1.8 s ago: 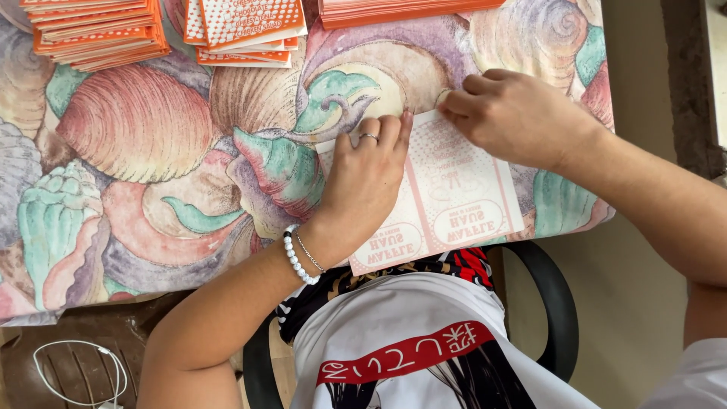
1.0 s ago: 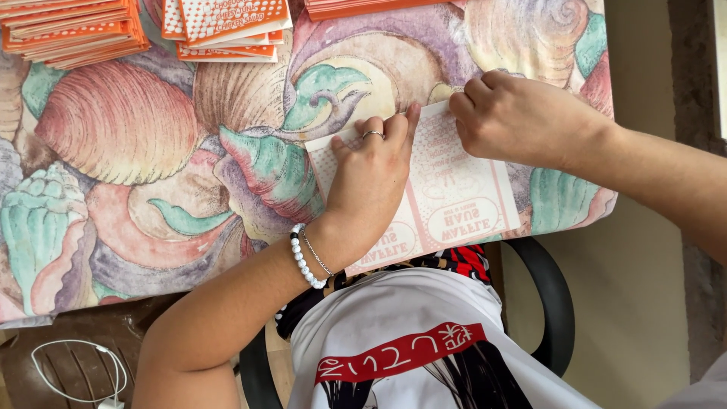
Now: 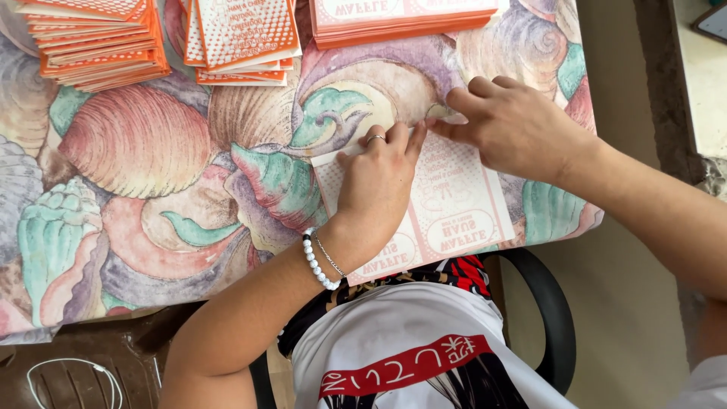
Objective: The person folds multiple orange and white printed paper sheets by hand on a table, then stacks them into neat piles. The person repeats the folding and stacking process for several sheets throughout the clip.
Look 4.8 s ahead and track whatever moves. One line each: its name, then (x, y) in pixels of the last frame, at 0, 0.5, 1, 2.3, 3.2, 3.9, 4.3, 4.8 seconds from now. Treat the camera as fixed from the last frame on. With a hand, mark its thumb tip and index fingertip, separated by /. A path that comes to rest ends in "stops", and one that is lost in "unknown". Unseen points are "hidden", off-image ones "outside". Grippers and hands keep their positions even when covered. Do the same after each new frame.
orange and white printed paper sheet: (413, 204) (421, 198) (436, 194) (406, 260) (382, 249) (388, 252) (391, 250) (387, 242)
left hand: (395, 164)/(420, 127) (399, 152)/(423, 129) (430, 139)/(439, 122) (319, 246)/(331, 268) (304, 236)/(298, 208) (318, 228)/(306, 192) (320, 225)/(309, 186) (313, 227)/(303, 193)
right hand: (482, 123)/(432, 121) (540, 115)/(491, 110) (578, 166)/(605, 121) (325, 235)/(323, 162) (306, 177)/(303, 176) (313, 181)/(307, 179) (321, 188)/(311, 188) (316, 186)/(319, 186)

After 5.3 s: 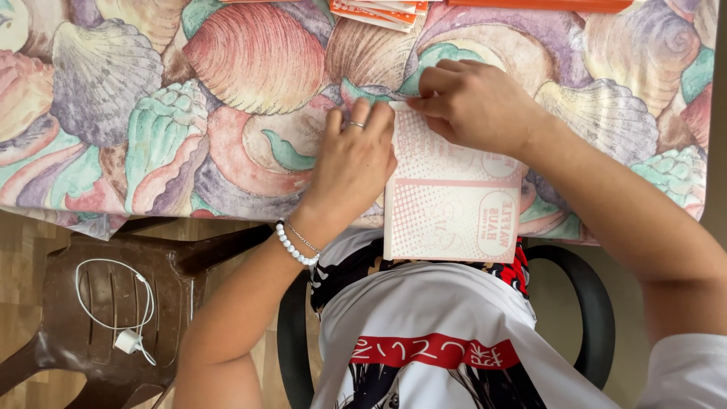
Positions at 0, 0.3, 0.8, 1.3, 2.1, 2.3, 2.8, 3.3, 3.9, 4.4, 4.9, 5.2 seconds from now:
left hand: (390, 146)/(383, 128) (392, 153)/(390, 125) (390, 162)/(385, 129) (394, 141)/(392, 119) (406, 147)/(410, 97) (411, 144)/(409, 96) (425, 113)/(441, 85) (417, 111)/(433, 97) (412, 122)/(432, 97) (415, 131)/(439, 98) stops
right hand: (415, 107)/(420, 107) (416, 113)/(434, 112) (432, 116)/(427, 106) (425, 111)/(437, 113) (481, 108)/(477, 104) (478, 104)/(481, 104) (485, 94)/(470, 92) (491, 100)/(484, 102) (497, 108)/(506, 130) (488, 111)/(489, 112) (476, 108)/(456, 102) (515, 103)/(482, 103)

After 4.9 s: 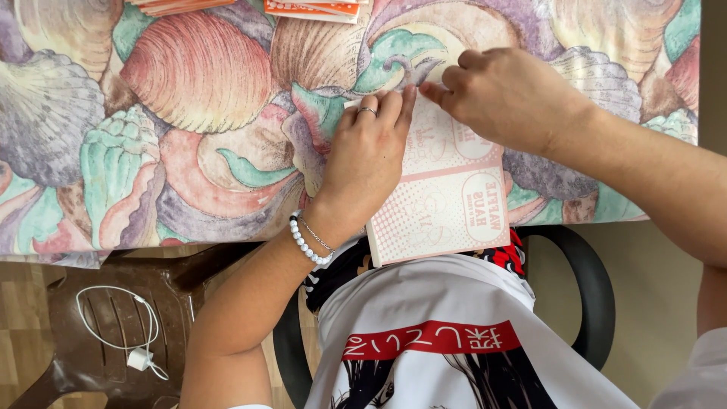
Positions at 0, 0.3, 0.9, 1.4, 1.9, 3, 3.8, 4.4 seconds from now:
orange and white printed paper sheet: (436, 173) (431, 174) (429, 178) (425, 177) (452, 192) (503, 217) (432, 167) (447, 174)
left hand: (392, 127)/(410, 87) (387, 125)/(406, 93) (400, 126)/(419, 82) (398, 109)/(407, 79) (420, 130)/(422, 117) (383, 169)/(386, 165) (352, 166)/(360, 152) (384, 215)/(387, 202)
right hand: (453, 93)/(431, 88) (496, 81)/(460, 84) (453, 125)/(443, 91) (506, 120)/(507, 69) (478, 173)/(516, 75) (574, 209)/(554, 164) (408, 212)/(404, 206) (396, 223)/(403, 221)

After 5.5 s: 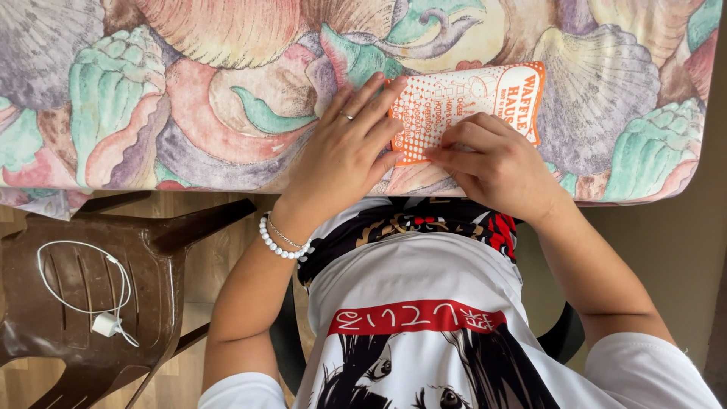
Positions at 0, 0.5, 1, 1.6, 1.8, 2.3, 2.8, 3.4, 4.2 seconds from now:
left hand: (398, 151)/(398, 131) (401, 156)/(405, 112) (402, 165)/(402, 115) (394, 159)/(397, 114) (394, 159)/(411, 100) (395, 159)/(410, 97) (394, 162)/(426, 119) (397, 168)/(416, 134) (397, 166)/(422, 129)
right hand: (437, 158)/(425, 154) (473, 158)/(457, 152) (466, 156)/(459, 147) (463, 118)/(463, 68) (466, 114)/(496, 63) (450, 153)/(442, 144) (457, 186)/(450, 155) (417, 131)/(423, 77) (476, 164)/(464, 148)

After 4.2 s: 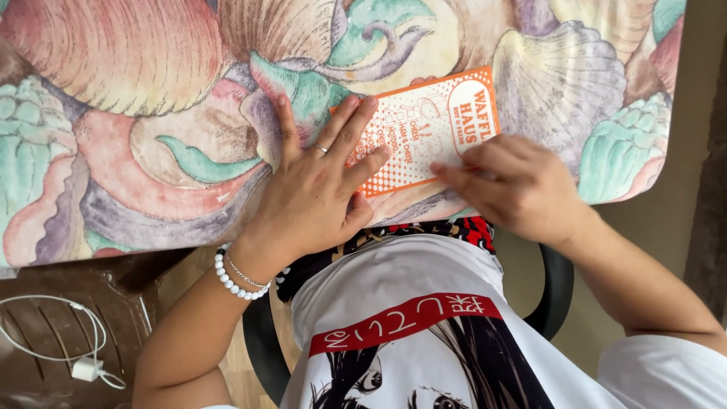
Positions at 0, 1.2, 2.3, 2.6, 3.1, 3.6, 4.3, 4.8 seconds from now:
orange and white printed paper sheet: (418, 133) (415, 136) outside stops
left hand: (365, 194)/(387, 151) (392, 147)/(378, 82) outside outside outside outside outside outside
right hand: (450, 183)/(435, 166) outside outside outside outside outside outside outside

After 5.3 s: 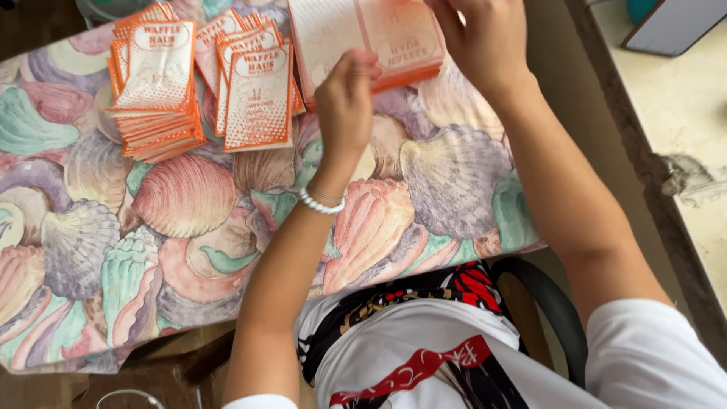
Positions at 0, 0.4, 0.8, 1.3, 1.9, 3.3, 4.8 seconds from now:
thin bunch of printed paper sheets: (361, 100) (355, 171) (347, 185) (351, 171) (346, 180) (350, 174) (352, 176)
left hand: (362, 58)/(380, 63) (291, 159)/(308, 135) (308, 196)/(306, 194) (273, 208)/(277, 201) (273, 212)/(274, 203) (268, 211)/(271, 206) (277, 208)/(278, 194)

